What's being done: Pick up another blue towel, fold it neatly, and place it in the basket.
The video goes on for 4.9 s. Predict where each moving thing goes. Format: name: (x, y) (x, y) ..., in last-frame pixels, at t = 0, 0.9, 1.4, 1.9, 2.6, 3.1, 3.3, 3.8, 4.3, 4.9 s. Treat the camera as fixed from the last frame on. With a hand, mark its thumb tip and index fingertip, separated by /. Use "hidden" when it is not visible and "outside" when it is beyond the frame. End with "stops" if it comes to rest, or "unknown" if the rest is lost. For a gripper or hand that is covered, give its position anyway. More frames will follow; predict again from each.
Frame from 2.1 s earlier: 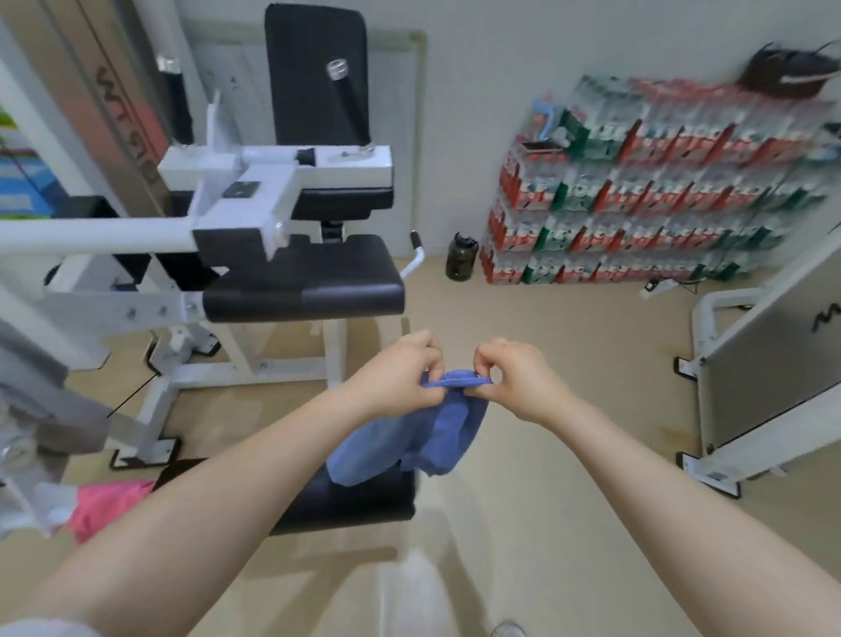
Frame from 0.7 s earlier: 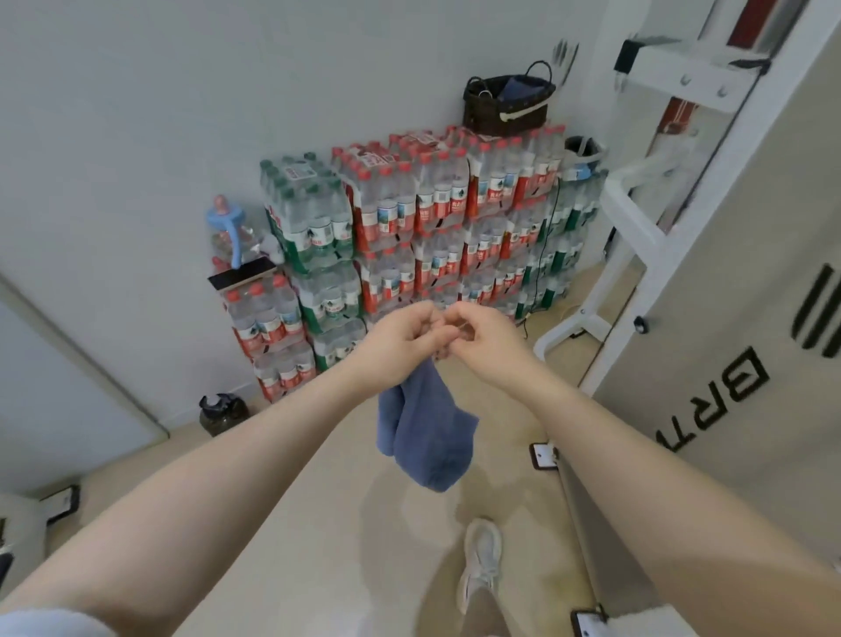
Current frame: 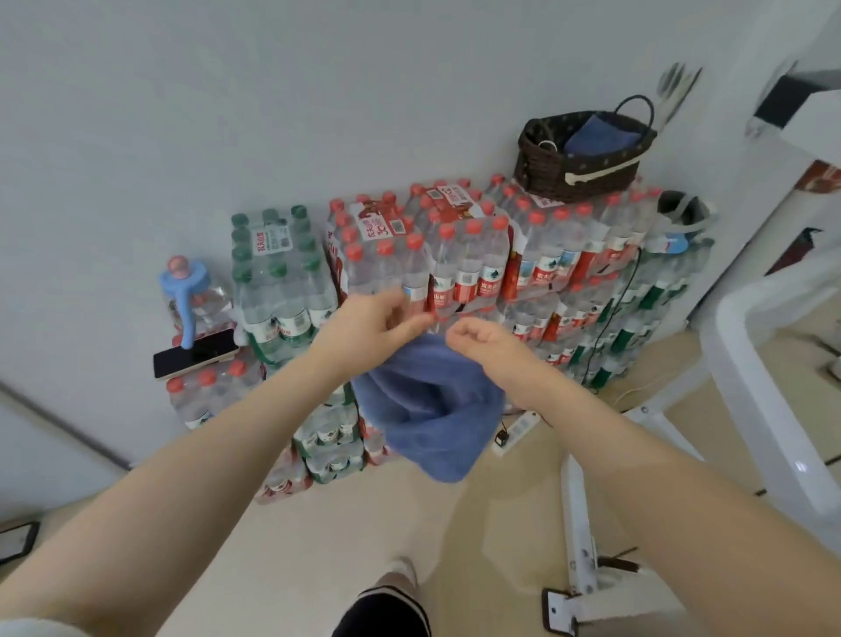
blue towel: (431, 405) (395, 203) (419, 233) (427, 229) (400, 232) (374, 210) (360, 211) (343, 225) (331, 221) (343, 203)
left hand: (434, 314)/(396, 327) (330, 130)/(323, 128) (423, 205)/(411, 196) (402, 191)/(398, 187) (294, 223)/(292, 219) (314, 208)/(318, 209) (277, 205)/(287, 196) (224, 242)/(237, 232) (234, 275)/(232, 300) (243, 235)/(245, 230)
right hand: (441, 335)/(443, 346) (429, 151)/(445, 151) (456, 193)/(454, 198) (438, 178)/(431, 174) (306, 203)/(302, 209) (280, 122)/(279, 114) (265, 143)/(264, 143) (239, 175)/(238, 184) (231, 242)/(218, 228) (308, 214)/(318, 207)

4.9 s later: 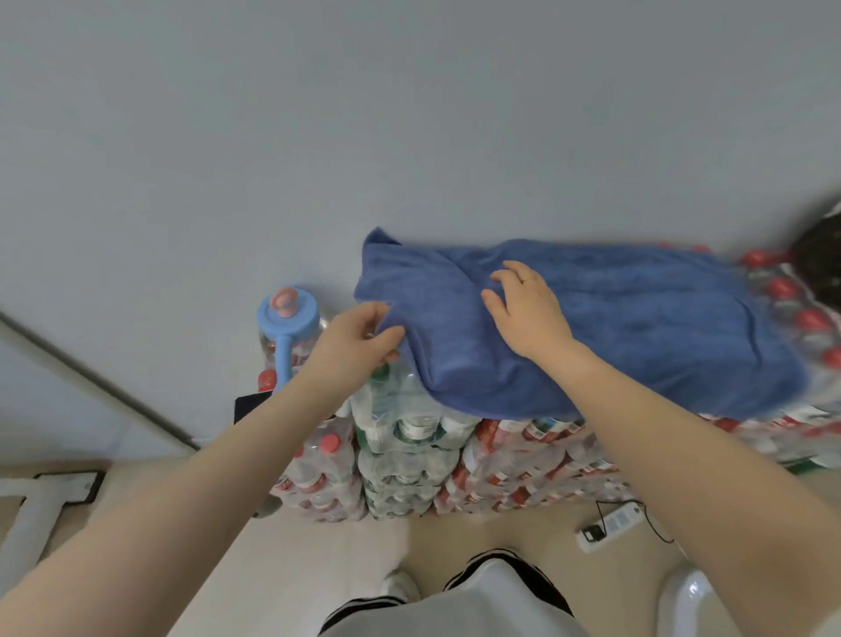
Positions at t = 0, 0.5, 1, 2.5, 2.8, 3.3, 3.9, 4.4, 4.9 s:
blue towel: (578, 326) (649, 334) (655, 317) (700, 317) (703, 316) (812, 368) (840, 526) (757, 625) (693, 404)
left hand: (396, 329)/(405, 330) (634, 309)/(626, 322) (755, 343)/(735, 358) (788, 336)/(803, 343) (815, 338)/(819, 340) outside outside (575, 524)/(588, 532) (580, 333)/(568, 301)
right hand: (486, 291)/(495, 273) (726, 336)/(735, 324) (760, 397)/(760, 404) (797, 345)/(795, 346) (801, 347)/(787, 341) (814, 363)/(826, 354) outside outside outside

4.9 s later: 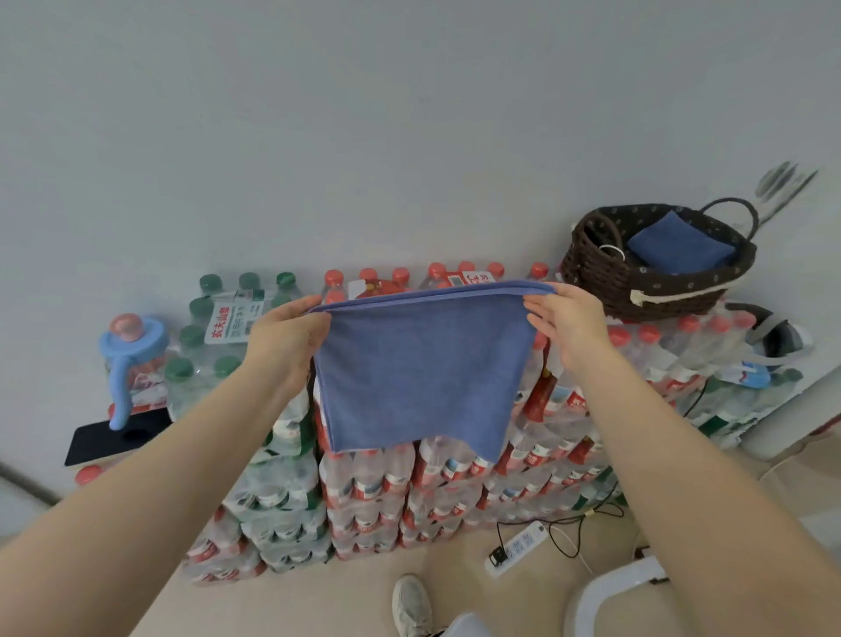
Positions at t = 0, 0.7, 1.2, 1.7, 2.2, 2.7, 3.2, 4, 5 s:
blue towel: (423, 368) (427, 314) (422, 322) (422, 322) (427, 320) (421, 327) (425, 333) (426, 292) (425, 285)
left hand: (324, 315)/(320, 292) (334, 240)/(337, 240) (406, 306)/(384, 283) (338, 318)/(336, 322) (365, 375)/(360, 381) (320, 368)/(330, 365) (324, 398)/(350, 377) (337, 265)/(342, 274) (405, 286)/(400, 274)
right hand: (534, 295)/(530, 283) (485, 228)/(483, 230) (431, 306)/(429, 278) (528, 326)/(539, 320) (521, 351)/(516, 355) (537, 360)/(541, 360) (554, 377)/(541, 365) (499, 263)/(495, 274) (415, 282)/(415, 263)

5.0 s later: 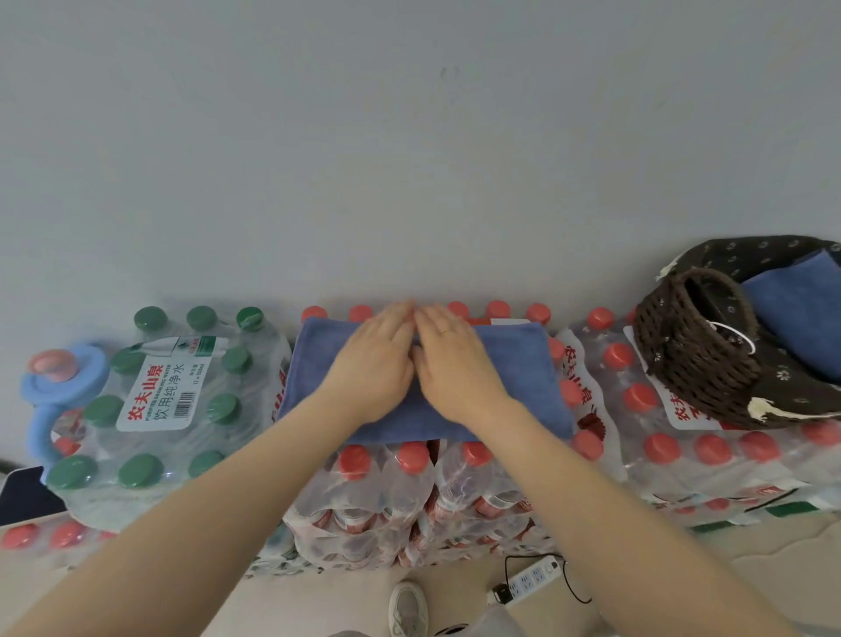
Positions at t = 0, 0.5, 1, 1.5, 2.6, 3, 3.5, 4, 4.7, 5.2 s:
blue towel: (420, 394) (420, 394) (434, 388) (495, 373) (392, 388) (390, 386) (390, 379) (454, 382) (476, 375) (464, 372)
left hand: (403, 357)/(401, 325) (399, 426)/(368, 326) (438, 397)/(413, 323) (511, 395)/(503, 330) (395, 361)/(398, 319) (389, 359)/(352, 319) (381, 341)/(372, 355) (465, 322)/(470, 333) (480, 418)/(476, 325) (462, 323)/(446, 326)
right hand: (419, 346)/(424, 312) (518, 364)/(545, 337) (515, 341)/(529, 357) (547, 340)/(547, 344) (398, 356)/(417, 339) (425, 363)/(435, 317) (403, 351)/(440, 320) (474, 311)/(453, 338) (480, 389)/(485, 346) (454, 426)/(495, 386)

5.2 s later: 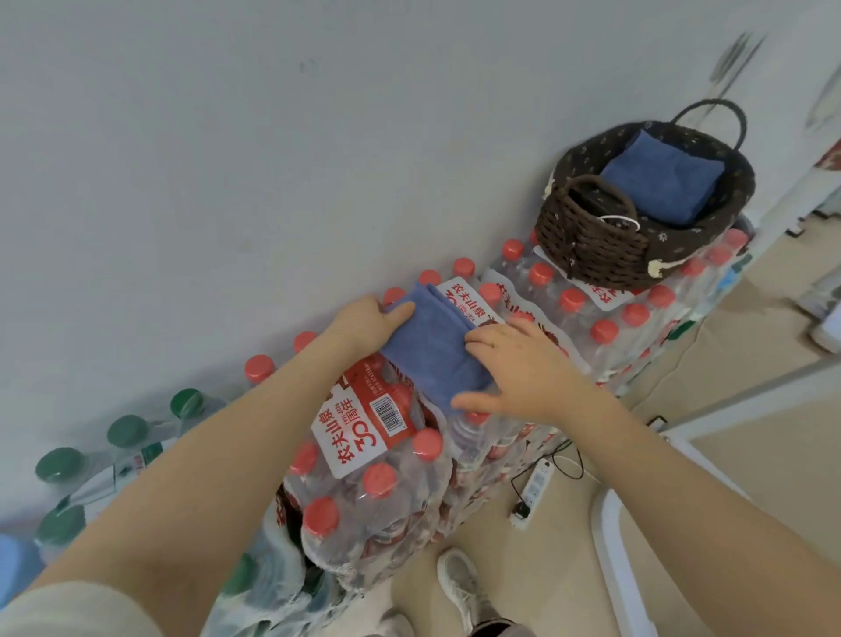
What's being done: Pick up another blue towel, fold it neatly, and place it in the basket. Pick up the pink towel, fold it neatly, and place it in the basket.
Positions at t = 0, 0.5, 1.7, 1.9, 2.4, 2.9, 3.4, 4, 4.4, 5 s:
blue towel: (438, 348) (514, 292) (668, 177) (664, 168) (675, 160) (696, 158) hidden hidden hidden hidden
left hand: (411, 306)/(395, 316) (441, 244)/(470, 245) (631, 167)/(620, 160) (631, 148)/(614, 148) (612, 196)/(621, 194) (436, 227)/(431, 229) outside unknown
right hand: (456, 399)/(465, 347) (555, 297)/(539, 278) (684, 197)/(716, 173) (695, 179)/(684, 173) (662, 198)/(662, 210) (468, 210)/(452, 221) outside unknown

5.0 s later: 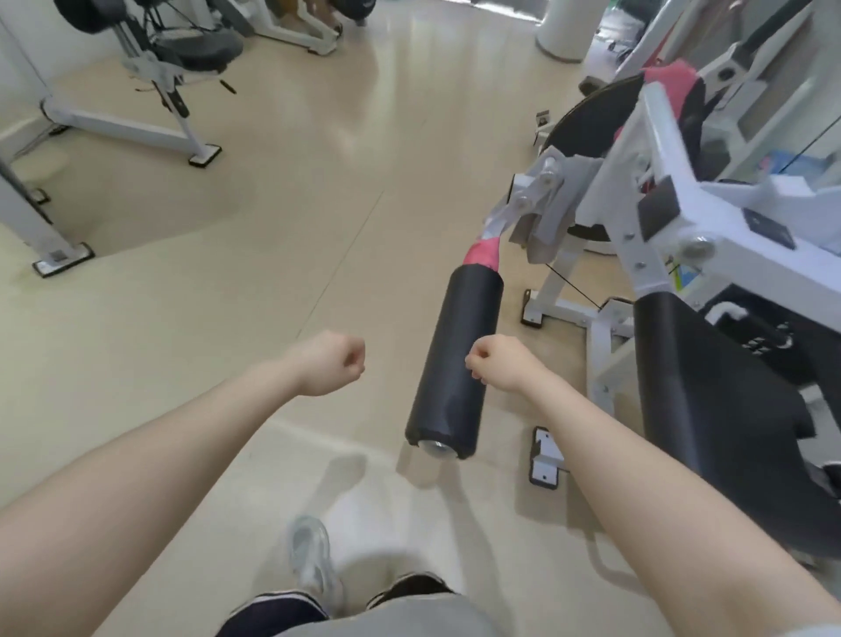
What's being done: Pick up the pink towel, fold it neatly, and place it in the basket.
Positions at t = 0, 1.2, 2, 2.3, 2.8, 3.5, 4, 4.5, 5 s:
pink towel: (484, 255) (484, 255) (487, 227) (513, 182) (431, 246) (320, 636) outside hidden hidden
left hand: (354, 353)/(354, 362) (495, 188)/(525, 183) (496, 185)/(522, 188) (512, 138)/(522, 169) (446, 226)/(452, 236) outside unknown
right hand: (470, 347)/(475, 364) (513, 241)/(514, 248) (506, 215)/(505, 216) (521, 171)/(524, 162) (441, 233)/(448, 227) outside unknown

